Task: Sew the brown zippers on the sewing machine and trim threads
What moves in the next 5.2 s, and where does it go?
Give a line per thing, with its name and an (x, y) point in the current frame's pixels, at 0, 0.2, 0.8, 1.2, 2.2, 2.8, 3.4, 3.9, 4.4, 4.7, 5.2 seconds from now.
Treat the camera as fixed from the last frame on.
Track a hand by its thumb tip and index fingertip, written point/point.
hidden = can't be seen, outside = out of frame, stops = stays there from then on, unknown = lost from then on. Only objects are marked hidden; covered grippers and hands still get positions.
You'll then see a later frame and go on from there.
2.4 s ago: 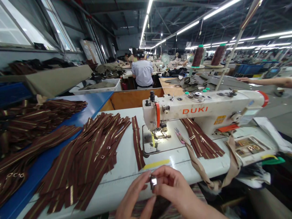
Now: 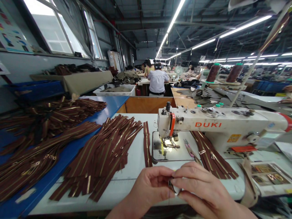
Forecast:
metal bobbin case: (171, 184) (170, 184) (169, 182) (175, 168) (177, 168) (179, 173) (177, 177) (178, 177) (181, 182) (186, 185) (180, 171)
bobbin with brown thread: (176, 187) (174, 184) (173, 180) hidden hidden hidden hidden hidden hidden hidden hidden
left hand: (175, 201)/(174, 178) (172, 196)/(170, 174) (171, 186)/(173, 175) (174, 186)/(176, 178) (164, 180)/(164, 189) (151, 172)/(152, 178) (152, 157)/(150, 161) (169, 178)/(174, 186) (163, 183)/(165, 192) (158, 181)/(159, 190) (158, 176)/(159, 181)
right hand: (183, 193)/(171, 185) (181, 190)/(170, 179) (175, 181)/(170, 174) (177, 173)/(175, 166) (179, 166)/(175, 164) (184, 169)/(179, 169) (179, 174)/(175, 174) (178, 180)/(176, 175) (186, 177)/(179, 178) (189, 179)/(183, 179) (176, 165)/(178, 169)

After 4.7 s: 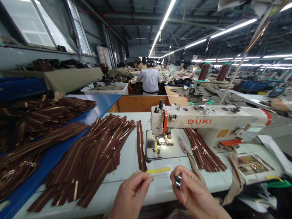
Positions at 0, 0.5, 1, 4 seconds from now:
metal bobbin case: (178, 181) (174, 168) stops
left hand: (151, 180)/(152, 189) (151, 175)/(152, 181) (152, 171)/(154, 176) (159, 209)/(165, 200)
right hand: (182, 175)/(175, 176) (169, 162)/(171, 166) (179, 145)/(182, 146) (171, 173)/(172, 169)

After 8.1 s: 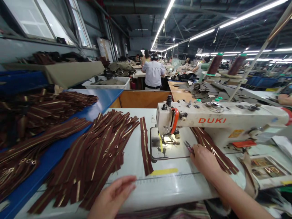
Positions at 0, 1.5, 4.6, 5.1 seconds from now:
pink-handled thread snips: (190, 148) (152, 152) hidden hidden
beige webbing strap: (249, 189) (194, 205) hidden (258, 200)
white fabric strip: (284, 149) (284, 149) (291, 176) (247, 189)
left hand: (134, 177)/(136, 172) (141, 157)/(143, 149) unknown
right hand: (194, 151)/(193, 154) (154, 149)/(153, 157) outside/(277, 187) unknown

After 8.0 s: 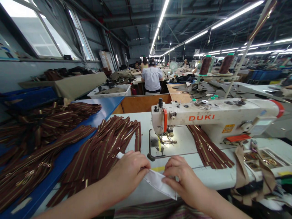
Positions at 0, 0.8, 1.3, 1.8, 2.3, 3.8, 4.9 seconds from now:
white fabric strip: (150, 176) (156, 161) (156, 159) (145, 157) (149, 172) (159, 190) (161, 161)
left hand: (146, 170)/(147, 176) (150, 148)/(153, 150) (150, 146)/(153, 148) (137, 160)/(145, 162) (137, 197)/(149, 184) (161, 167)/(162, 164) (158, 150)/(162, 146)
right hand: (162, 180)/(162, 184) (162, 167)/(165, 175) (163, 164)/(156, 158) (162, 159)/(159, 158) (162, 162)/(160, 167) (162, 155)/(160, 156) (162, 160)/(159, 157)

